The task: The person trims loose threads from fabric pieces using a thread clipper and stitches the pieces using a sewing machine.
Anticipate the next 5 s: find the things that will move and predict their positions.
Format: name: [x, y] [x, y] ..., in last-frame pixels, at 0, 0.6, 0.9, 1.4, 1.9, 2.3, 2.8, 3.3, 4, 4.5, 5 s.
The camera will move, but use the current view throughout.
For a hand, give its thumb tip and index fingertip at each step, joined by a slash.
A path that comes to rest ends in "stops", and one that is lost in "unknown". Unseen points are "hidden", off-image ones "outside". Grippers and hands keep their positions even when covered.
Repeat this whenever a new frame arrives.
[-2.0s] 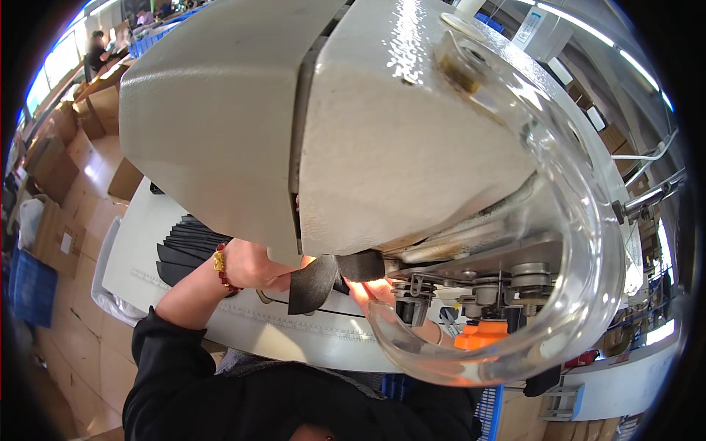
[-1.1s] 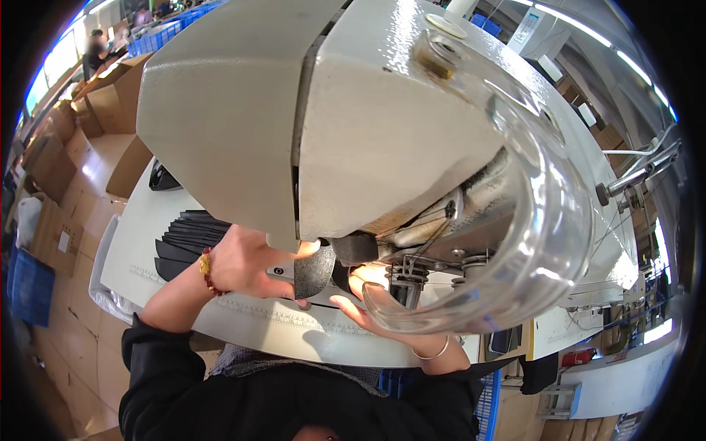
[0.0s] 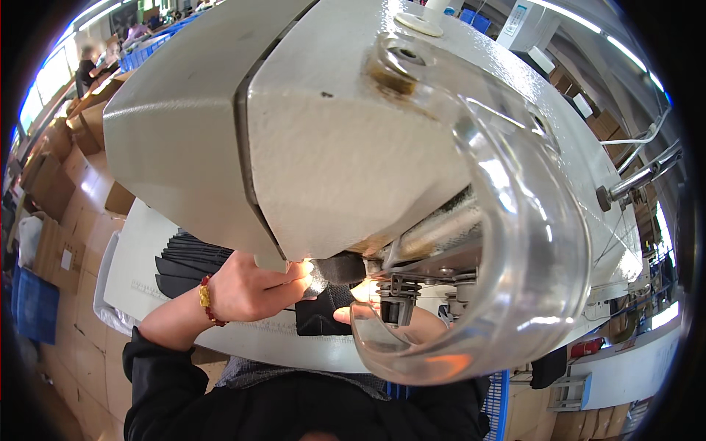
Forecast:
curved glossy black fabric piece: [325, 305] [324, 299] [329, 297] [335, 294] [343, 290] [333, 280] [326, 274] hidden hidden hidden [166, 138]
left hand: [299, 286]/[295, 280] [297, 287]/[296, 277] [303, 270]/[305, 260] [301, 268]/[306, 261] [302, 270]/[299, 261] [307, 262]/[293, 244] [313, 263]/[303, 218] [316, 263]/[308, 239] [302, 257]/[304, 247] [278, 228]/[285, 204] [179, 206]/[175, 192]
right hand: [350, 311]/[359, 302] [356, 289]/[364, 274] [361, 285]/[370, 265] [366, 281]/[380, 255] [373, 280]/[394, 248] [371, 284]/[397, 247] [343, 299]/[333, 286] [370, 298]/[361, 294] [378, 290]/[367, 283] [373, 287]/[363, 275] [448, 297]/[439, 295]

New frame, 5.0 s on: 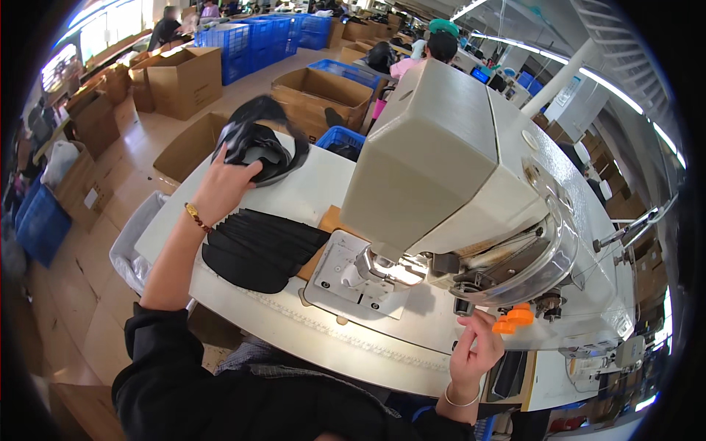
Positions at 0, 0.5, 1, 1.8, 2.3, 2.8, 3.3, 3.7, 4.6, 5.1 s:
curved glossy black fabric piece: [263, 123] [263, 138] [264, 150] [250, 157] stops
metal thread clipper: [463, 354] [463, 354] [461, 357] [357, 355] [252, 359] [230, 367] [229, 367] [225, 365] [235, 357] [236, 356]
black crescent fabric piece with white backing: [243, 271] [243, 271] [243, 271] [226, 302] [191, 330] [191, 328] [192, 332] [194, 334] [197, 342] [197, 340]
left hand: [252, 189]/[253, 175] [238, 165]/[246, 154] [252, 177]/[253, 159] [238, 287]/[238, 273] [192, 306]/[190, 285] [181, 300]/[172, 282] [183, 305]/[172, 285] [186, 308]/[176, 289] [192, 317]/[186, 296] [191, 315]/[185, 295]
right hand: [474, 325]/[468, 321] [465, 375]/[465, 369] [462, 370]/[468, 362] [361, 354]/[355, 345] [245, 354]/[235, 336] [229, 365]/[219, 341] [227, 368]/[219, 340] [228, 368]/[221, 339] [228, 362]/[225, 335] [231, 358]/[230, 332]

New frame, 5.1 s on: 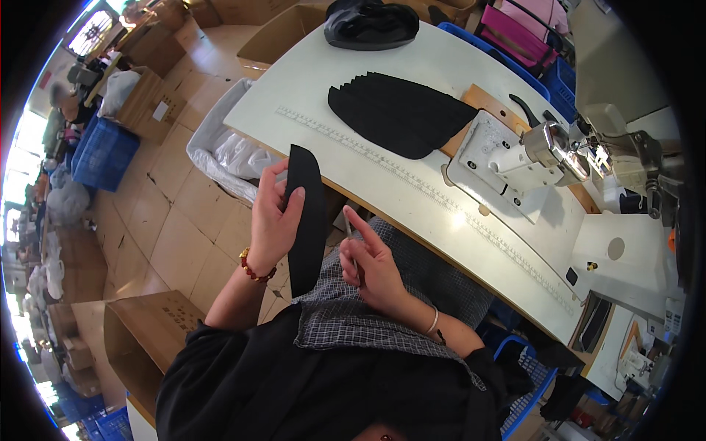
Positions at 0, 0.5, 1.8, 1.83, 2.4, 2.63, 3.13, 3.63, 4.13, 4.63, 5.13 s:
metal thread clipper: [352, 243] [344, 243] [331, 256] [332, 256] [344, 243] [331, 251] [336, 246] stops
black crescent fabric piece with white backing: [309, 219] [312, 193] [252, 191] [251, 193] [289, 186] [300, 194] [310, 205] [315, 220] [309, 224] stops
left hand: [301, 189]/[294, 164] [320, 210]/[316, 195] [282, 194]/[275, 188] [280, 194]/[274, 189] [304, 200]/[297, 184] [309, 210]/[306, 193] [314, 224]/[317, 207] [315, 239]/[321, 221] [310, 247]/[317, 226] stops
right hand: [346, 245]/[344, 213] [346, 247]/[337, 216] [342, 257]/[335, 220] [339, 260]/[332, 222] [345, 250]/[343, 214] [337, 258]/[333, 221] [340, 250]/[338, 215] stops

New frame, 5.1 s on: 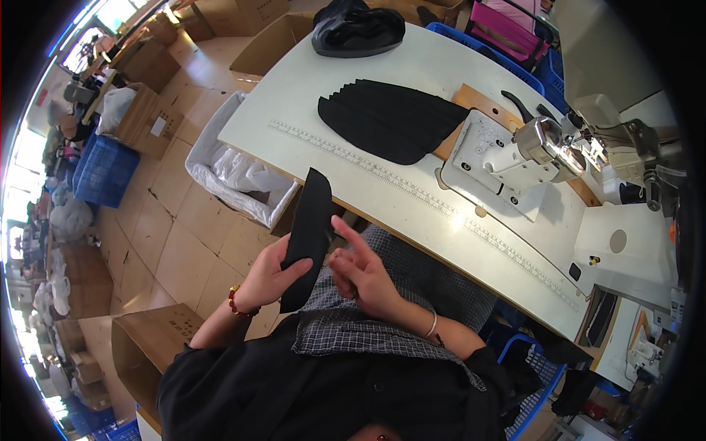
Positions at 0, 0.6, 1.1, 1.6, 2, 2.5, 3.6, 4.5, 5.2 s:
black crescent fabric piece with white backing: [309, 239] [304, 249] [302, 249] [302, 253] [302, 255] [301, 262] [293, 272] [280, 285] [283, 284]
left hand: [309, 263]/[314, 241] [306, 236]/[309, 217] [307, 236]/[311, 216] [306, 242]/[312, 222] [307, 244]/[313, 221] [306, 254]/[314, 232] [298, 272]/[310, 251] [289, 283]/[301, 268] [291, 285]/[303, 269]
right hand: [341, 255]/[339, 222] [330, 269]/[327, 231] [331, 265]/[324, 236] [330, 264]/[325, 230] [341, 252]/[340, 220] [343, 253]/[340, 218] [336, 259]/[333, 225] [331, 264]/[324, 232] [342, 252]/[339, 224]

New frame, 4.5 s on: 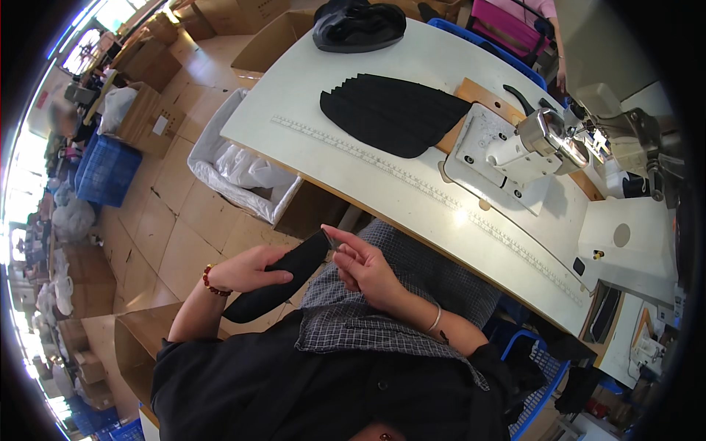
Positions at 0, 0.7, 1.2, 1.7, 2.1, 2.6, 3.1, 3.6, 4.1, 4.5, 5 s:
black crescent fabric piece with white backing: [284, 280] [287, 279] [298, 267] [299, 264] [296, 248] [307, 258] [286, 219] [274, 217] [277, 205] [285, 209] [254, 205]
left hand: [292, 278]/[304, 263] [294, 280]/[307, 264] [306, 259]/[314, 238] [304, 254]/[310, 232] [297, 236]/[297, 211] [312, 256]/[315, 232] [284, 237]/[308, 221] [298, 226]/[305, 224] [297, 220]/[301, 228] [303, 225]/[305, 227] [273, 200]/[278, 199]
right hand: [334, 259]/[327, 227] [345, 247]/[342, 219] [331, 259]/[329, 224] [340, 250]/[337, 221] [335, 256]/[328, 230] [341, 250]/[337, 214] [330, 260]/[326, 267] [340, 248]/[332, 236] [336, 264]/[327, 231] stops

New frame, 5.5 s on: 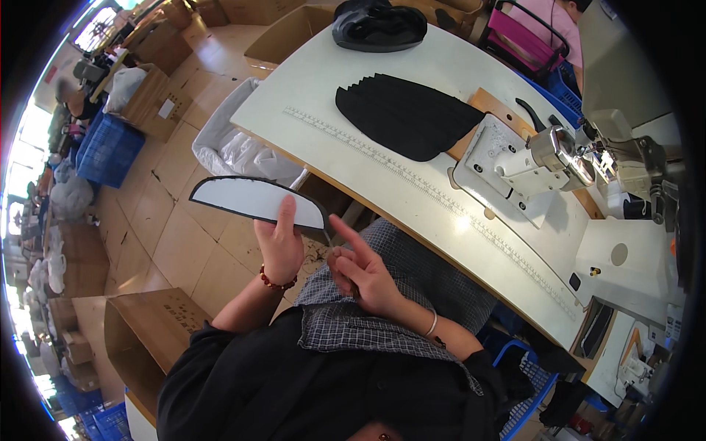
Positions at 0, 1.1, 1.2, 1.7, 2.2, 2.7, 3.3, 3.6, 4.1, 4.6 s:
metal thread clipper: [333, 249] [346, 246] [338, 250] [340, 246] [350, 239] [348, 238] [337, 240] [338, 240] [342, 239] [346, 243]
black crescent fabric piece with white backing: [261, 202] [302, 221] [302, 222] [308, 225] [309, 237] [308, 244] [304, 254] [300, 258] [292, 267] [291, 256]
left hand: [282, 197]/[290, 197] [311, 244]/[312, 226] [312, 245]/[313, 226] [314, 254]/[316, 232] [312, 268]/[317, 243] [306, 277]/[316, 249] [297, 288]/[308, 264] [293, 290]/[306, 266] [280, 297]/[294, 274] [280, 284]/[290, 264]

